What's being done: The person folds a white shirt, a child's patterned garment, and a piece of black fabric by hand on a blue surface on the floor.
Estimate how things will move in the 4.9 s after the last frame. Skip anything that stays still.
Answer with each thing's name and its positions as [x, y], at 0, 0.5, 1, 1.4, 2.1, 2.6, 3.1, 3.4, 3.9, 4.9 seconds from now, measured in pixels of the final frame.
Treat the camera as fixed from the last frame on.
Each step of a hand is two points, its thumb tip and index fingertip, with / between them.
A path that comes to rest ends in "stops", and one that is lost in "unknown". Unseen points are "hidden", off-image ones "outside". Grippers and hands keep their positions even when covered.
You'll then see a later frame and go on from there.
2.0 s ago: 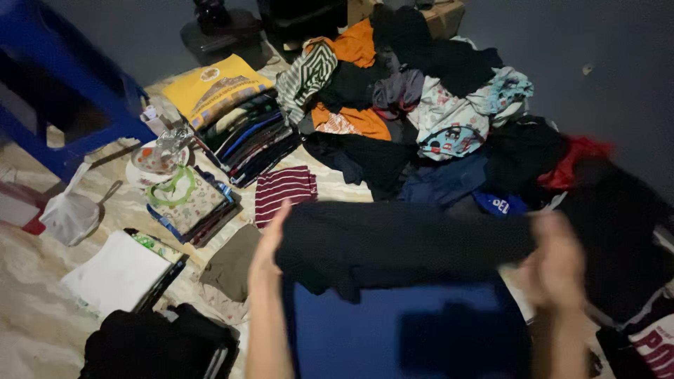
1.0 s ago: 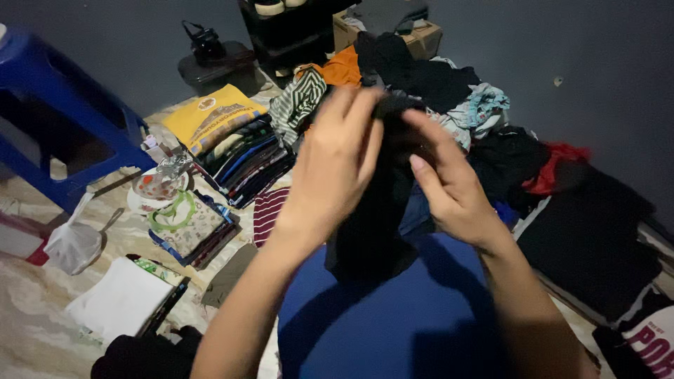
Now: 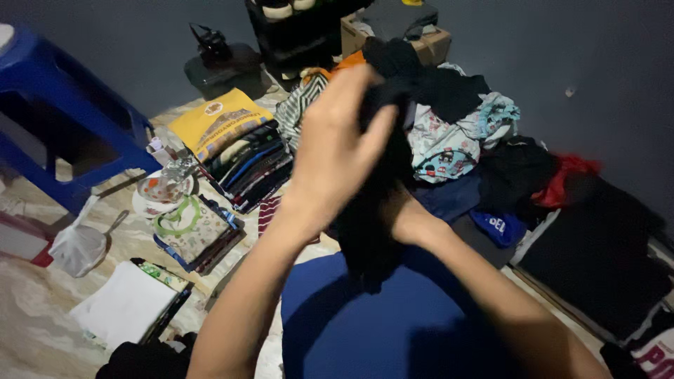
black garment: [374, 189] [364, 172] [387, 214] [386, 191] [411, 217] [408, 205] [405, 199] [392, 202] [393, 220] [387, 301]
left hand: [388, 113]/[371, 86] [255, 116]/[263, 96] [243, 157]/[272, 145] [260, 174]/[283, 163] [271, 156]/[294, 150] [270, 159]/[283, 162] [265, 121]/[248, 105] [275, 103]/[274, 93] [265, 279]/[267, 257] [327, 240]/[314, 246]
right hand: [374, 220]/[362, 199] [429, 210]/[438, 191] [487, 208]/[484, 189] [505, 160]/[510, 132] [508, 178]/[512, 165] [533, 165]/[547, 147] [594, 146]/[598, 134] [544, 126]/[552, 114] [576, 228]/[566, 214] [403, 232]/[422, 234]

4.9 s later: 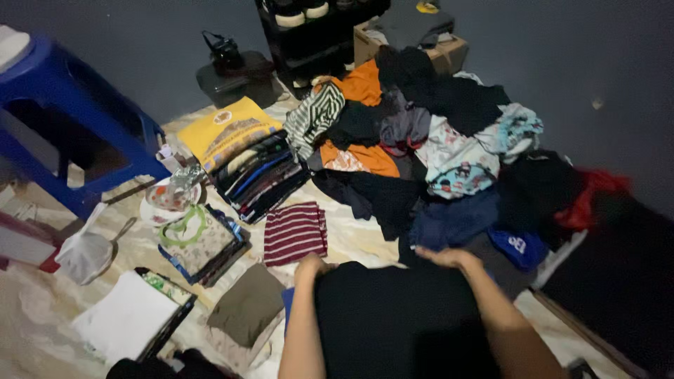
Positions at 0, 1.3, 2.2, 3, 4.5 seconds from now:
black garment: [398, 321] [393, 330] [398, 296] [280, 233] [310, 191]
left hand: [337, 255]/[323, 260] [308, 250]/[293, 248] [280, 249]/[288, 235] [262, 182]/[264, 159] [252, 92]/[250, 67]
right hand: [417, 248]/[437, 250] [429, 236]/[429, 228] [403, 318]/[392, 297] [547, 224]/[550, 221] [407, 208]/[401, 190]

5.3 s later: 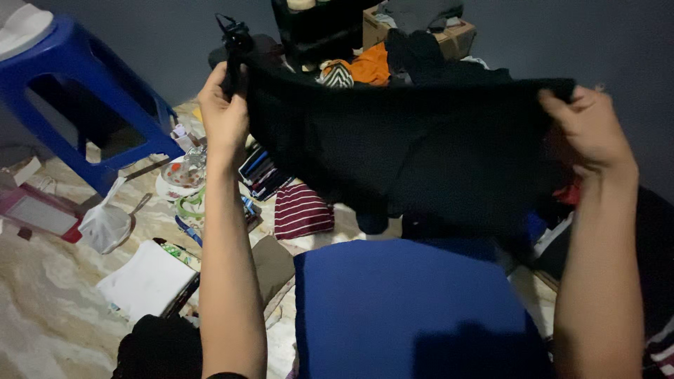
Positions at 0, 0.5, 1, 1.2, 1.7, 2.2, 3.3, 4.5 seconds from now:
black garment: [400, 147] [382, 141] [433, 196] [403, 193] [371, 165] [366, 164] [410, 121] [400, 142]
left hand: [245, 72]/[251, 71] [244, 86]/[235, 52] [416, 151]/[408, 139] [386, 131]/[394, 110] [373, 96]/[374, 83] [348, 81]/[352, 68] [292, 68]/[292, 62] [298, 100]/[287, 93]
right hand: [536, 102]/[537, 116] [532, 100]/[534, 93] [415, 133]/[416, 122] [419, 203]/[424, 171] [384, 222]/[382, 191] [408, 195]/[397, 189] [562, 36]/[557, 43] [539, 79]/[539, 74]

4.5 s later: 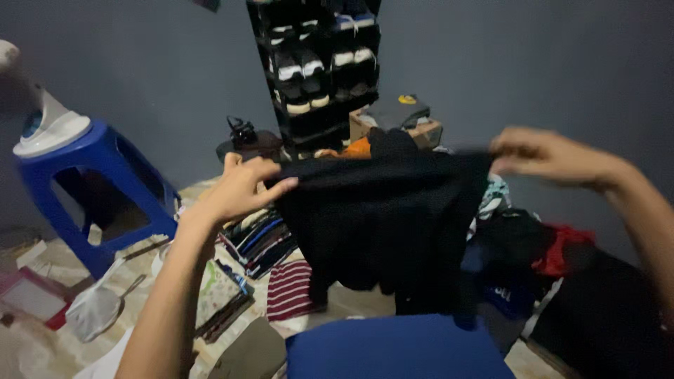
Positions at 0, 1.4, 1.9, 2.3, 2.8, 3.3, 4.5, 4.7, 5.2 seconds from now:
black garment: [384, 221] [382, 218] [391, 221] [367, 253] [365, 330] [394, 377] [418, 314] [409, 255] outside
left hand: [296, 188]/[286, 181] [289, 189]/[274, 180] [282, 182]/[279, 178] [279, 175]/[278, 171] outside outside [279, 264]/[289, 252] [278, 238]/[279, 226] outside
right hand: [493, 170]/[494, 165] [488, 152]/[479, 148] [506, 164]/[502, 160] [471, 171]/[467, 163] [519, 299]/[504, 287] outside [517, 301]/[515, 306] [534, 244]/[532, 247] outside

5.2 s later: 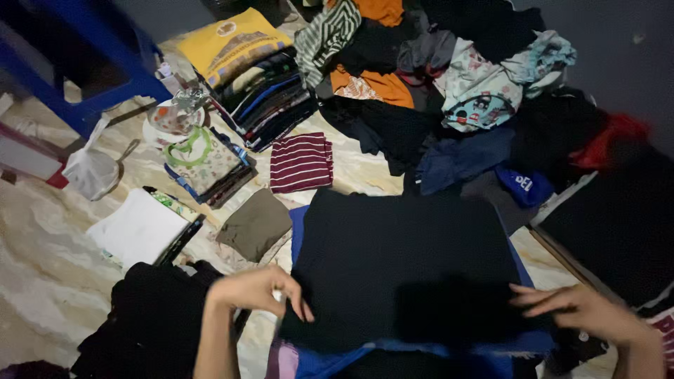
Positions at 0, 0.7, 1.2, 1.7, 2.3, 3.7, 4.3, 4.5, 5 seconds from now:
black garment: [405, 268] [411, 237] [410, 252] [410, 261] [409, 260] [412, 264] stops
left hand: [283, 318]/[299, 317] [309, 228]/[320, 231] [307, 262]/[305, 278] [317, 229]/[316, 233] [381, 266]/[372, 234] [307, 250]/[315, 246] [301, 266]/[309, 263] [294, 254]/[308, 254] [388, 256]/[380, 227]
right hand: [563, 321]/[534, 313] [521, 239]/[529, 240] [532, 277]/[533, 291] [502, 266]/[514, 278] [433, 280]/[441, 243] [511, 256]/[508, 247] [522, 267]/[516, 262] [528, 265]/[513, 250] [439, 256]/[449, 231]

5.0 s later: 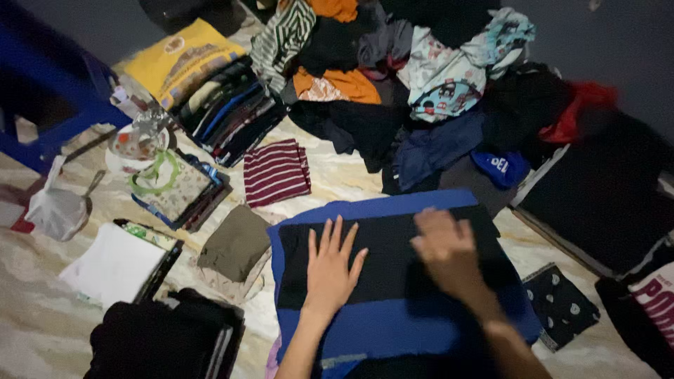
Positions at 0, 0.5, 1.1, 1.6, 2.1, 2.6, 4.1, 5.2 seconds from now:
black garment: [392, 259] [390, 256] [391, 253] [338, 262] [337, 266] [337, 252] [269, 248] [135, 265]
left hand: [364, 251]/[353, 224] [365, 252]/[353, 224] [365, 249]/[350, 223] [319, 246]/[317, 238] [292, 253]/[272, 246] [322, 256]/[306, 240] [217, 260]/[216, 255] [101, 295]/[74, 289]
right hand: [416, 243]/[422, 216] [467, 239]/[500, 237] [465, 232]/[492, 226] [333, 241]/[330, 222] [347, 272]/[344, 241] [350, 236]/[347, 232] [266, 243]/[267, 226] [165, 249]/[156, 236]

